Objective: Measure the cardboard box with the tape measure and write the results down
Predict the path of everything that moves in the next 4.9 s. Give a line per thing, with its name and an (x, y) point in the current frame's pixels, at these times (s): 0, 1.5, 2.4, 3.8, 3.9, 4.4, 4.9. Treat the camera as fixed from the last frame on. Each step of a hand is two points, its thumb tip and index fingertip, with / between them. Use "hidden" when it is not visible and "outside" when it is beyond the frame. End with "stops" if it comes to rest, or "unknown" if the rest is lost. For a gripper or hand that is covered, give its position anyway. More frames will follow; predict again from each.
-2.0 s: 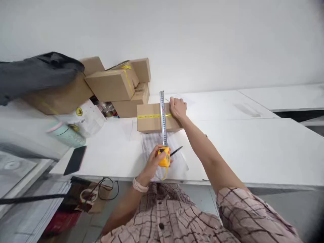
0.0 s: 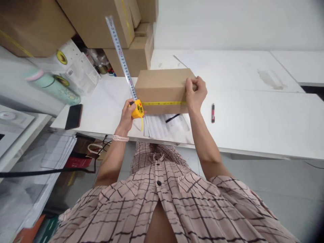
cardboard box with yellow tape: (165, 91) (165, 81) stops
yellow tape measure: (137, 109) (149, 107) (140, 113) stops
black pen: (173, 118) (173, 118) (178, 148) (187, 138) (193, 136) (189, 126) (190, 123)
left hand: (137, 104)/(135, 102) (154, 114)/(150, 99) (148, 140)/(149, 135) (171, 143)/(173, 136) (175, 146)/(175, 135) (173, 141)/(176, 134) (173, 140)/(176, 135)
right hand: (191, 81)/(188, 77) (184, 114)/(179, 114) (168, 142)/(168, 134) (182, 128)/(178, 125) (188, 124)/(185, 119) (172, 121)/(176, 123) (174, 122)/(175, 125)

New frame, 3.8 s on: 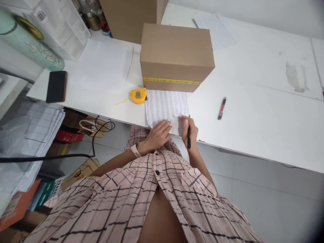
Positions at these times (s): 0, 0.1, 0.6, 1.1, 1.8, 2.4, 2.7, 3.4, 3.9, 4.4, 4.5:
black pen: (189, 133) (196, 132) (194, 121) (195, 118) stops
right hand: (185, 122)/(181, 117) (194, 118)/(191, 112) (176, 111)/(179, 114) (178, 113)/(178, 116) (178, 114)/(182, 119) stops

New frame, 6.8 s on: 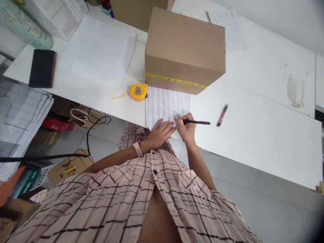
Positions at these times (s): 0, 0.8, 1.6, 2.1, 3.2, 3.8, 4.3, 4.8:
cardboard box with yellow tape: (184, 51) (184, 51) (184, 51) (190, 34) (233, 54) stops
yellow tape measure: (138, 92) (141, 92) (118, 74) stops
black pen: (194, 122) (187, 122) (189, 124) stops
left hand: (170, 134)/(174, 129) (149, 102)/(147, 91) (140, 74)/(134, 52) (144, 58)/(143, 44) (170, 58)/(169, 53) (153, 69)/(152, 64) (151, 83)/(153, 68) (148, 82)/(148, 66)
right hand: (179, 117)/(183, 122) (194, 118)/(189, 108) (212, 89)/(217, 82) (215, 66)/(211, 55) (212, 89)/(210, 91) (185, 87)/(187, 90) (183, 89)/(184, 93) (185, 89)/(185, 93)

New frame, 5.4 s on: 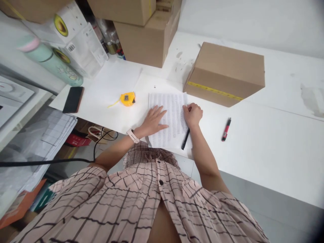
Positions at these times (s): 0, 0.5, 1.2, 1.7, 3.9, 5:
cardboard box with yellow tape: (224, 74) (224, 74) (224, 74) (224, 74) (184, 99) (176, 101)
yellow tape measure: (128, 99) (128, 99) (128, 99) (128, 99) (128, 99) (149, 126)
printed paper form: (168, 121) (173, 125) (178, 131) (179, 129) (167, 151) (167, 151)
left hand: (165, 124)/(166, 111) (171, 136)/(174, 119) (166, 101)/(158, 91) (166, 111)/(160, 100) (144, 87)/(143, 76) (145, 141)/(152, 130)
right hand: (185, 106)/(186, 109) (192, 112)/(193, 115) (201, 110)/(199, 114) (197, 112)/(195, 114) (238, 101)/(224, 95) (150, 134)/(154, 131)

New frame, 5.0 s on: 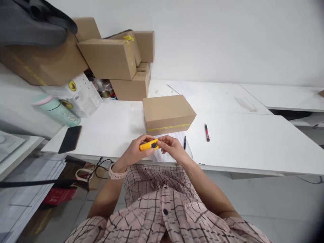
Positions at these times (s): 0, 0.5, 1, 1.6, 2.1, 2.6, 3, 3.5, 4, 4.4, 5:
cardboard box with yellow tape: (168, 114) (168, 114) (168, 114) (168, 114) (168, 114) (168, 114) (168, 114) (168, 112) (167, 101) stops
yellow tape measure: (149, 144) (129, 107) (129, 108) (130, 109) (178, 152) (180, 149) (158, 142) (137, 120) (158, 129) (166, 144) (167, 145)
left hand: (153, 150)/(156, 141) (137, 107)/(134, 103) (135, 106)/(133, 105) (136, 107)/(135, 108) (182, 144)/(182, 141) (184, 134)/(183, 136) (162, 133)/(159, 131) (140, 113)/(139, 114) (165, 121)/(160, 119) (172, 138)/(169, 135) (173, 140)/(169, 136)
right hand: (156, 142)/(157, 142) (195, 92)/(197, 98) (187, 103)/(188, 107) (185, 103)/(189, 107) (165, 92)/(168, 97) (165, 97)/(166, 99) (186, 80)/(179, 87) (184, 98)/(183, 96) (177, 80)/(177, 90) (175, 78)/(175, 88) (171, 82)/(176, 89)

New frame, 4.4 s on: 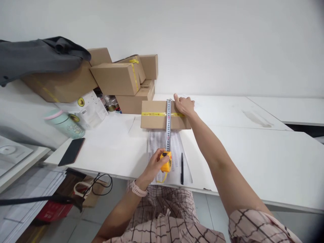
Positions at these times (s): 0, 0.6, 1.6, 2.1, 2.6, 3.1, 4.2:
cardboard box with yellow tape: (165, 115) (164, 116) (164, 129) stops
yellow tape measure: (166, 161) (167, 163) (158, 180) (157, 194) (161, 156) (160, 151) (160, 151)
black pen: (182, 169) (182, 169) (182, 169) (182, 169) (183, 168) (188, 169) (189, 151)
left hand: (169, 156)/(167, 153) (172, 159)/(168, 153) (162, 185)/(158, 171) (163, 204)/(158, 173) (164, 165)/(164, 151) (170, 184)/(174, 181) (172, 166)/(178, 168)
right hand: (174, 94)/(176, 103) (170, 98)/(177, 104) (184, 125)/(181, 126) (193, 153)/(193, 159) (179, 162)/(184, 159) (193, 169)/(188, 166) (182, 149)/(180, 150)

